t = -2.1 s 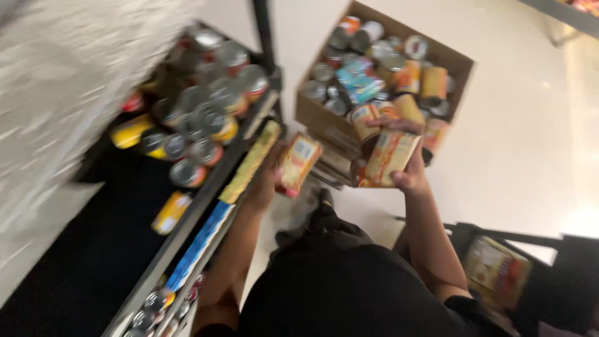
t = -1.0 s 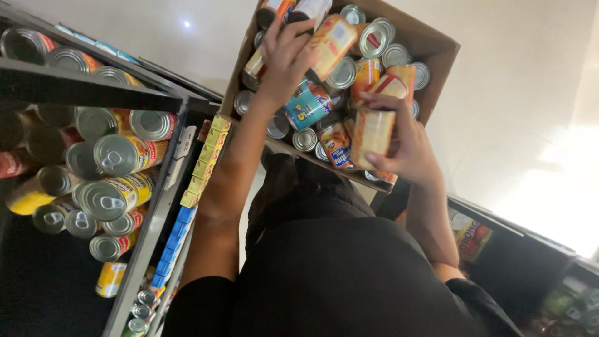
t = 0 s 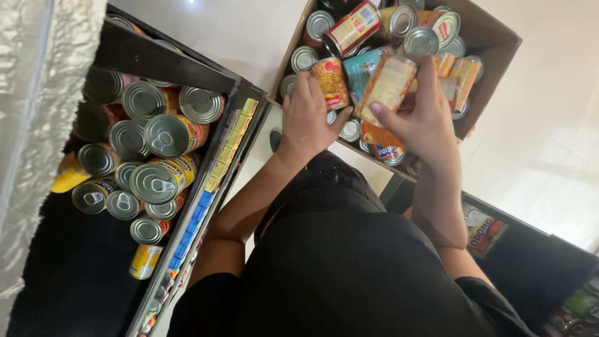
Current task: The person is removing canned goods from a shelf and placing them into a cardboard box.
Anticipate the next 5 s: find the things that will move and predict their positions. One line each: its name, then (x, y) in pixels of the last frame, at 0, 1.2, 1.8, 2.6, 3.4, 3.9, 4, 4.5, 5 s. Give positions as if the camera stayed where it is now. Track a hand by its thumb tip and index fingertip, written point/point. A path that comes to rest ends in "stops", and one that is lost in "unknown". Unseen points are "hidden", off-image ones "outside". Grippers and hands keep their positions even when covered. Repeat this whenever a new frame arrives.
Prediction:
orange and red labeled can: (330, 82) (313, 94) (328, 88) stops
cream labeled bean can: (387, 87) hidden hidden hidden (295, 76) stops
small yellow can: (145, 261) (145, 261) (145, 261) (145, 261) (145, 261) (137, 260) (141, 254) (130, 220) (194, 225)
left hand: (348, 107)/(314, 77) (307, 82)/(288, 54) (306, 57)/(301, 35) (324, 39)/(308, 10) (306, 154)/(282, 121) (170, 269)/(143, 274) (147, 282)/(119, 286) (135, 247)/(121, 248) (151, 268)/(124, 267)
right hand: (373, 103)/(409, 60) (298, 17)/(306, 16) (302, 14)/(310, 8) (341, 52)/(347, 29) (308, 136)/(296, 94) (241, 211)/(212, 196) (220, 235)/(192, 226) (171, 255)/(157, 247) (178, 247)/(168, 242)

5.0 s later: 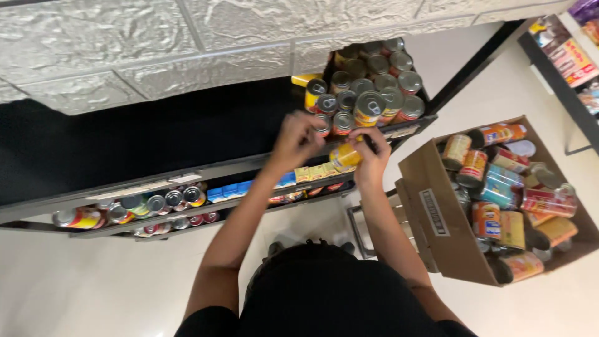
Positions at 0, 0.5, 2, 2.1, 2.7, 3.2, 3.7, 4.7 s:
small yellow can: (347, 154) hidden hidden hidden (553, 278) hidden hidden outside
small red can: (321, 126) (321, 126) (286, 107) (292, 119) (504, 151) (526, 144) (542, 139) hidden
small red and orange can: (343, 124) (343, 124) (297, 123) (303, 139) (496, 175) (553, 154) (549, 158) (597, 182)
yellow pull-tab can: (326, 105) hidden (326, 146) (336, 160) (592, 254) outside (586, 222) (597, 221)
yellow pull-tab can: (315, 95) (332, 86) (346, 129) (360, 142) outside outside outside outside
left hand: (324, 138)/(320, 122) (344, 116)/(336, 85) (310, 128)/(289, 108) (313, 146)/(292, 127) (500, 185)/(498, 156) (560, 162)/(555, 137) (535, 171)/(556, 145) (587, 170)/(598, 169)
right hand: (352, 143)/(354, 135) (321, 143)/(346, 116) (325, 162)/(339, 134) (340, 177)/(355, 148) (591, 263)/outside (593, 209)/outside (583, 235)/outside outside

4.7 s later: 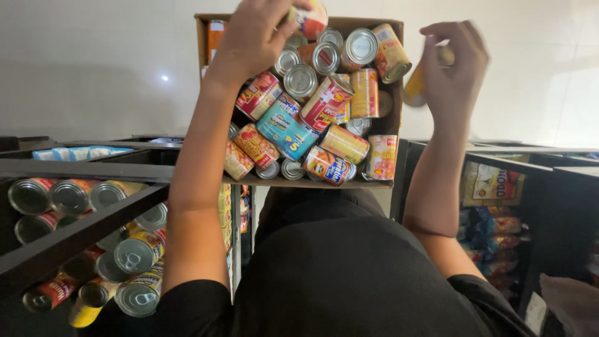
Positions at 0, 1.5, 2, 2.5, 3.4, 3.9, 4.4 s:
small yellow can: (423, 80) (367, 126) stops
small red and orange can: (309, 17) hidden hidden (316, 32) hidden hidden hidden
right hand: (423, 45)/(423, 37) (389, 98)/(386, 96) (378, 83)/(377, 80) (373, 100)/(377, 72) (332, 166)/(328, 158) (389, 243)/(393, 237) outside

